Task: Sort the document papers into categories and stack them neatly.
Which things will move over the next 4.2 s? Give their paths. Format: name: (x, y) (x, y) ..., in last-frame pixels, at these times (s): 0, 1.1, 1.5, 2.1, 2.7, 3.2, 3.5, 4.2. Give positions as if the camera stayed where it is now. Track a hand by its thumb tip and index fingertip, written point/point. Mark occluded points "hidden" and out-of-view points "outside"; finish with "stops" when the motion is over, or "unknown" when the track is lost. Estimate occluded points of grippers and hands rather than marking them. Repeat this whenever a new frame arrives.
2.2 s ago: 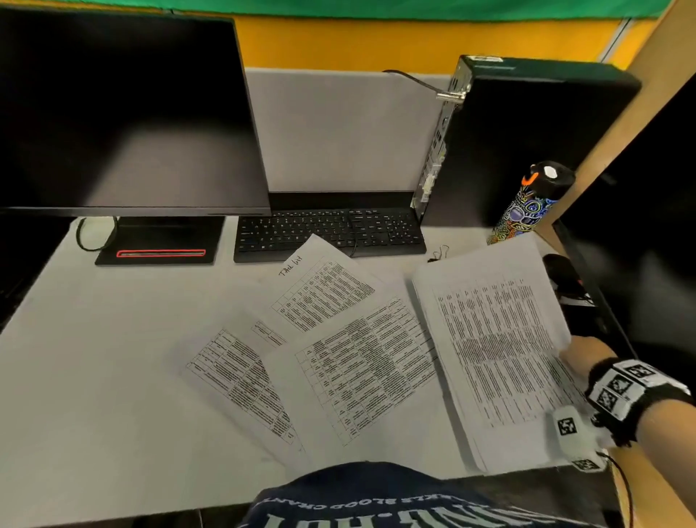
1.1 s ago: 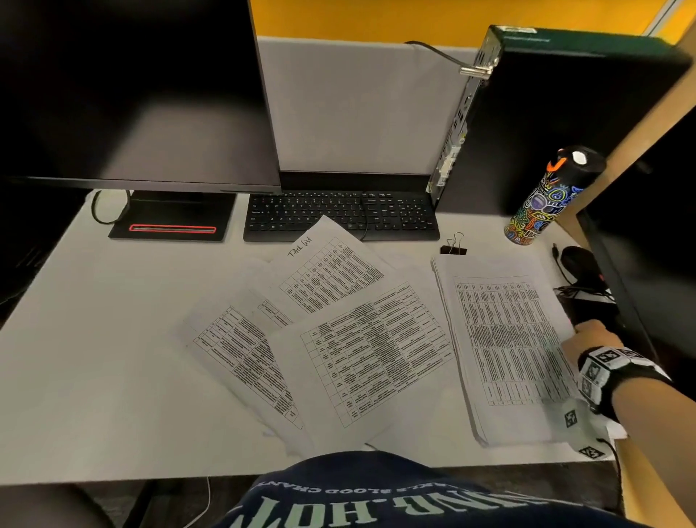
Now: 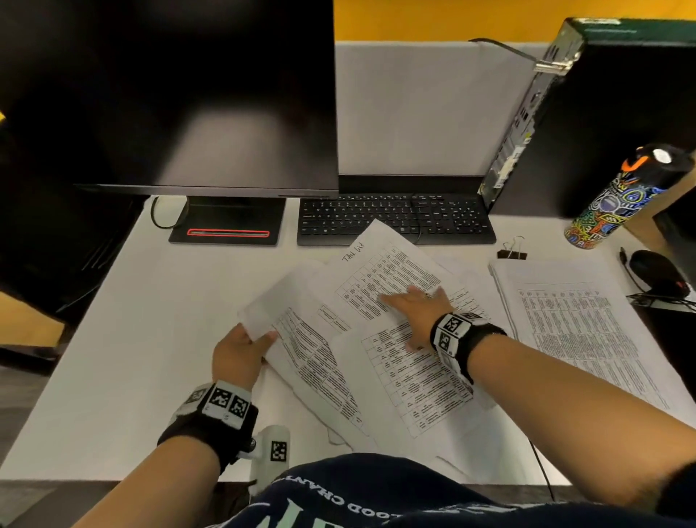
papers labeled Task list: (370, 337) (365, 344) (346, 323) (326, 322) (354, 219) (361, 247) (369, 244) (390, 284)
left hand: (272, 332)/(265, 328) (280, 340)/(282, 341) (278, 323)/(287, 318) (227, 258)/(272, 262) (260, 208)/(242, 184) (282, 229)/(273, 208) (307, 259)/(303, 237) (330, 260)/(337, 239)
right hand: (411, 351)/(381, 295) (422, 308)/(439, 284) (400, 282)/(407, 283) (381, 295)/(386, 283) (415, 237)/(432, 201) (422, 247)/(444, 217) (415, 273)/(421, 242) (447, 295)/(440, 269)

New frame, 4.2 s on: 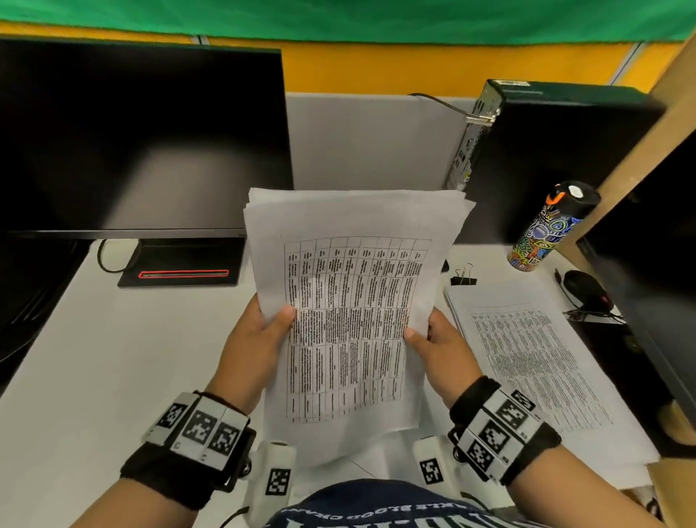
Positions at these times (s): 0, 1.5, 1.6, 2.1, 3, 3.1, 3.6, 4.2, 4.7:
papers labeled Task list: (350, 321) hidden hidden hidden (520, 364) stops
papers labeled ADMIN: (375, 459) (375, 459) (375, 459) (375, 459) (361, 381) (359, 382) (323, 378) (289, 386) (379, 350)

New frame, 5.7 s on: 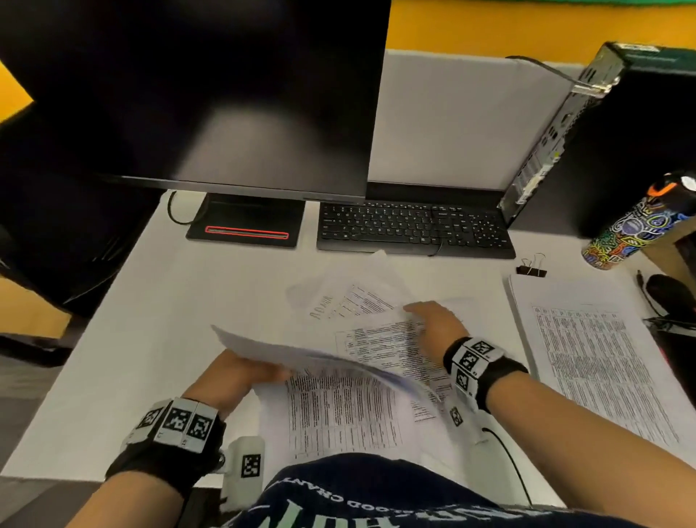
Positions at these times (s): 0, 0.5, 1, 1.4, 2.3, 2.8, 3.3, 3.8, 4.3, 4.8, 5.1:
papers labeled ADMIN: (343, 392) (332, 398) (336, 395) (340, 395) (340, 372) (355, 311) (382, 229) (383, 257) (375, 257) (434, 263) (537, 335)
left hand: (289, 381)/(295, 359) (277, 385)/(279, 377) (278, 379)/(283, 375) (286, 381)/(289, 374) (297, 364)/(291, 336) (297, 279)/(294, 259) (306, 218)/(275, 190) (316, 243)/(312, 224) (309, 274)/(304, 249) (388, 264)/(391, 243) (507, 317)/(507, 303)
right hand: (422, 334)/(402, 314) (404, 332)/(411, 311) (417, 310)/(431, 298) (401, 343)/(416, 316) (420, 340)/(415, 335) (418, 333)/(413, 315) (464, 261)/(458, 242) (457, 263)/(462, 240) (436, 287)/(446, 251) (528, 286)/(532, 265) (650, 336)/(636, 324)

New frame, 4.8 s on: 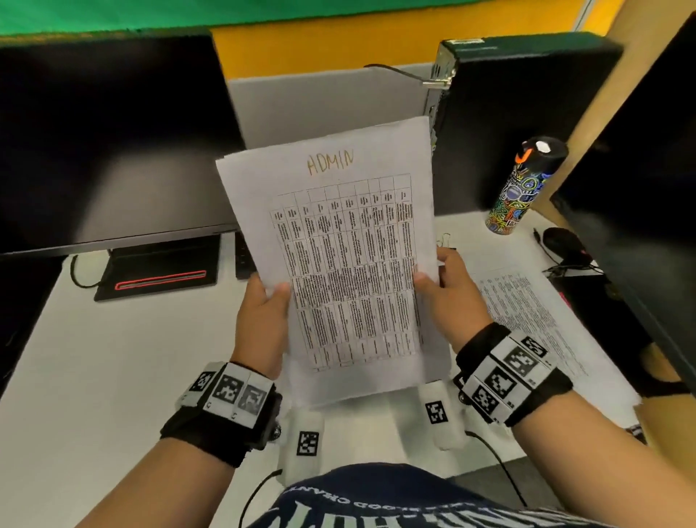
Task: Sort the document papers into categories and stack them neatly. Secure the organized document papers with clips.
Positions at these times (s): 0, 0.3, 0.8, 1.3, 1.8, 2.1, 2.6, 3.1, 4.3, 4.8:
papers labeled ADMIN: (346, 267) (471, 307) (512, 334) (508, 338) (457, 305) (425, 255) (388, 269) (377, 262) (383, 351) (382, 347)
left hand: (284, 281)/(285, 260) (414, 302)/(415, 288) (466, 334)/(459, 327) (478, 325)/(471, 330) (421, 295)/(412, 280) (379, 262)/(364, 234) (333, 273)/(296, 239) (300, 261)/(280, 222) (331, 307)/(335, 297) (331, 305)/(331, 294)
right hand: (416, 271)/(418, 250) (539, 288)/(528, 280) (577, 310)/(571, 301) (542, 319)/(562, 317) (510, 290)/(516, 272) (482, 248)/(475, 235) (450, 256)/(456, 229) (453, 230)/(454, 210) (425, 292)/(414, 281) (461, 242)/(453, 227)

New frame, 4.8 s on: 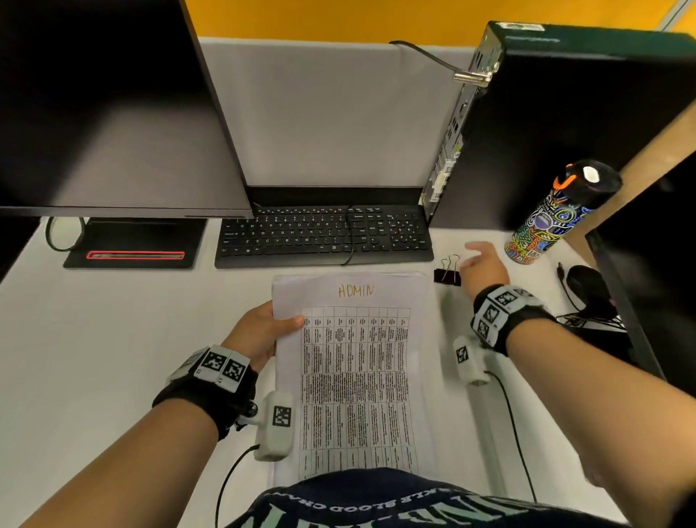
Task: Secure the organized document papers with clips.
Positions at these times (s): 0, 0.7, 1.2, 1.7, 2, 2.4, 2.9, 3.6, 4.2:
papers labeled ADMIN: (352, 379) (354, 376) (356, 388) (353, 397) (353, 401) (353, 409) (349, 410) (347, 405) (348, 415)
black binder clip: (447, 275) (433, 279) (425, 235) (359, 285) (355, 296) (357, 309) (368, 315) (361, 307) (380, 330)
left hand: (303, 322)/(308, 308) (309, 325)/(309, 308) (304, 328)/(309, 313) (309, 330)/(314, 315) (309, 335)/(315, 323) (310, 344)/(316, 335) (301, 343)/(309, 330) (299, 338)/(306, 321) (315, 346)/(321, 329)
right hand: (468, 270)/(463, 249) (434, 278)/(444, 280) (436, 230)/(443, 200) (374, 273)/(352, 254) (369, 280)/(341, 259) (367, 288)/(342, 280) (372, 297)/(352, 282) (364, 304)/(354, 280) (363, 387)/(376, 342)

